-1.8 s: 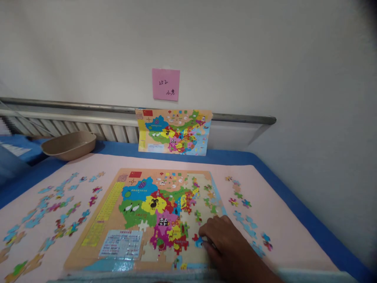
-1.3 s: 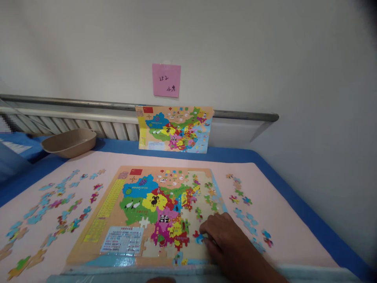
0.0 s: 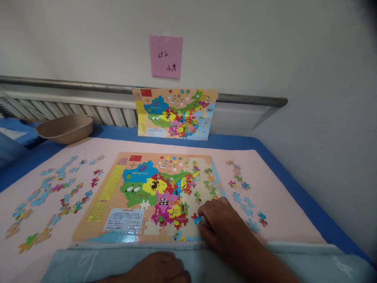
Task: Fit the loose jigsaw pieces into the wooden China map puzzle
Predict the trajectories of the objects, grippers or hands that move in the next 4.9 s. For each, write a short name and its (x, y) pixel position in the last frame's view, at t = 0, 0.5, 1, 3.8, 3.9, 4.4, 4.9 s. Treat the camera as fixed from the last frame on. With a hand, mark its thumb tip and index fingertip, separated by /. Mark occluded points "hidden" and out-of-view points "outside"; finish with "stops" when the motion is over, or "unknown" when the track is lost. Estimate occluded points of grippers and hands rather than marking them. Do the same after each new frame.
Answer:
blue and red jigsaw piece: (198, 219) (191, 231) (187, 232) stops
right hand: (206, 224)/(205, 226) (201, 232)/(197, 235) (198, 233)/(194, 234) (196, 226)/(192, 231) (196, 224)/(196, 232) (201, 235)/(198, 242) (200, 238)/(195, 239)

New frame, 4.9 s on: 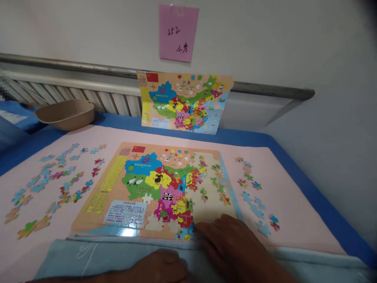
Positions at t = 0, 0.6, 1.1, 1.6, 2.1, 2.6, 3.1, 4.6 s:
left hand: outside outside outside (192, 253)/(180, 245) (194, 255)/(179, 244) stops
right hand: (205, 237)/(199, 237) (208, 240)/(196, 240) (207, 242)/(193, 238) (205, 239)/(191, 233) (203, 240)/(187, 230) (206, 230)/(195, 225) (206, 233)/(195, 228) (205, 241)/(190, 235)

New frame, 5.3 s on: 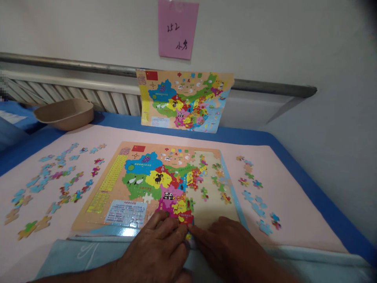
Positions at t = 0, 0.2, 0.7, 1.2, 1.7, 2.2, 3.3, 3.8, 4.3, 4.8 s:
left hand: (200, 268)/(183, 248) (201, 270)/(185, 245) (201, 270)/(184, 246) (201, 272)/(188, 244) (193, 262)/(191, 253) (191, 254)/(189, 251) (192, 255)/(191, 253) (193, 261)/(192, 254) unknown
right hand: (204, 239)/(190, 235) (202, 239)/(192, 237) (205, 236)/(196, 238) (205, 235)/(198, 239) (204, 235)/(200, 239) (204, 236)/(200, 242) (240, 193)/(231, 193) (270, 179)/(262, 179) (236, 218)/(239, 225) (225, 227)/(223, 229)

